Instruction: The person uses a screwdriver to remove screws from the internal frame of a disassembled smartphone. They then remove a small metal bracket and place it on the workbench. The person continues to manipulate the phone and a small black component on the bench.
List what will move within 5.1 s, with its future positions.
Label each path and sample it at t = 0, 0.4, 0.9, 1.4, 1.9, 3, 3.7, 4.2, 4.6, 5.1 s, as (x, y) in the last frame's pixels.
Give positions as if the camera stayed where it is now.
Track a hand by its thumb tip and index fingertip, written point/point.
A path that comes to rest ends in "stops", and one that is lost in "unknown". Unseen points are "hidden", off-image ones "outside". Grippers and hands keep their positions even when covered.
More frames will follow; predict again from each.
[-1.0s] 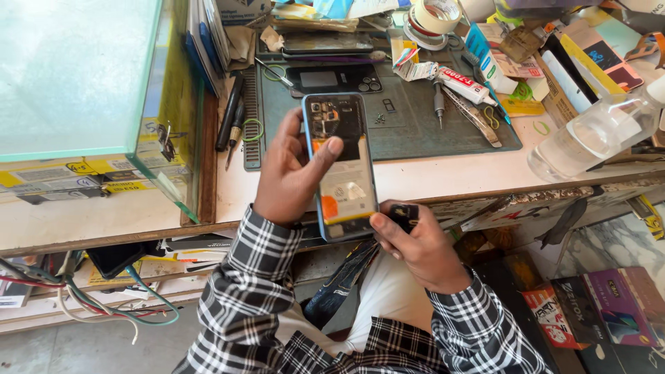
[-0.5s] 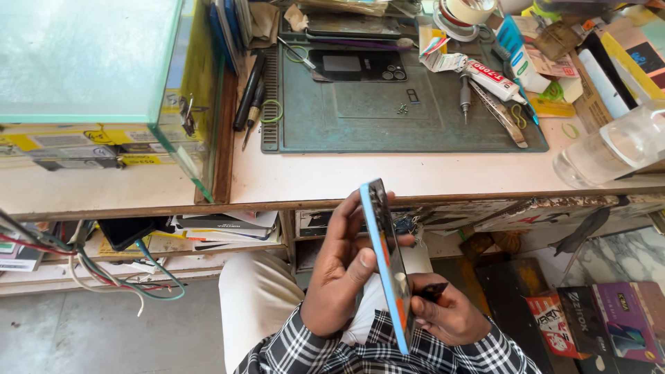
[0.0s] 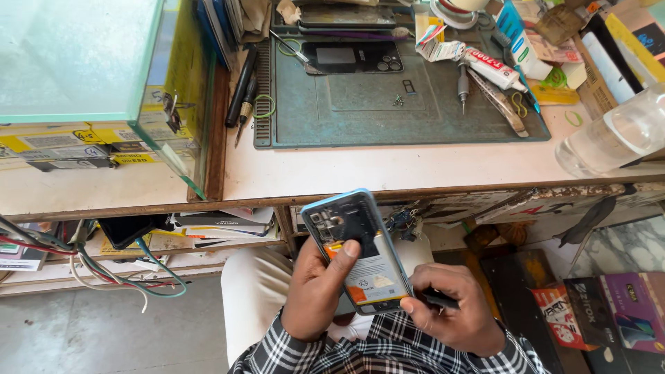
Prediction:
blue smartphone with back removed: (356, 251) (347, 299) (343, 313) (335, 265) (345, 231) (344, 118) (314, 133) (334, 126) (337, 124) (373, 131)
small black card with gold print: (439, 300) (446, 303) (458, 309) (437, 293) hidden (471, 157) (482, 124) (476, 119) (464, 120) (443, 127)
left hand: (351, 243)/(362, 226) (349, 276)/(345, 227) (235, 281)/(356, 252) (369, 285)/(329, 248) (383, 250)/(341, 216) (374, 127)/(344, 105) (330, 138)/(303, 98) (341, 131)/(332, 110) (344, 131)/(343, 108) (381, 137)/(376, 106)
right hand: (405, 301)/(418, 301) (397, 320)/(408, 274) (399, 297)/(407, 271) (402, 298)/(400, 265) (432, 255)/(438, 245) (441, 142)/(458, 140) (457, 132)/(481, 105) (458, 127)/(458, 106) (447, 130)/(444, 111) (423, 132)/(421, 125)

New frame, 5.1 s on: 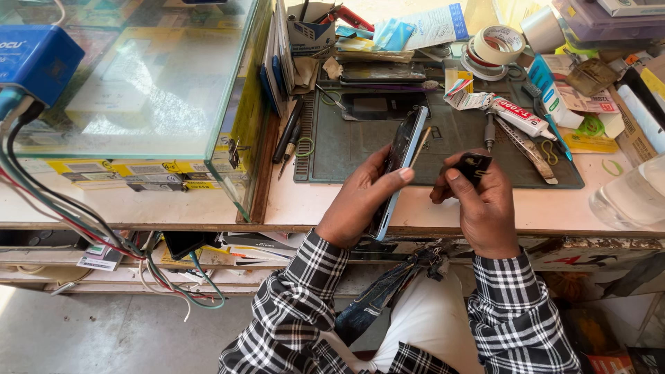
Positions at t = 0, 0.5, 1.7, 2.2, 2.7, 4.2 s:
blue smartphone with back removed: (400, 169) (392, 163) (370, 119) stops
small black card with gold print: (472, 168) (464, 169) (483, 168) (482, 160) (475, 147) (450, 209)
left hand: (407, 175)/(406, 147) (405, 168)/(396, 140) (388, 104)/(372, 86) (383, 111)/(377, 88) (411, 201)/(412, 167) (338, 316)/(349, 292)
right hand: (452, 172)/(450, 165) (445, 173)/(441, 168) (462, 170)/(458, 163) (480, 162)/(481, 150) (485, 155)/(489, 137) (432, 226)/(454, 190)

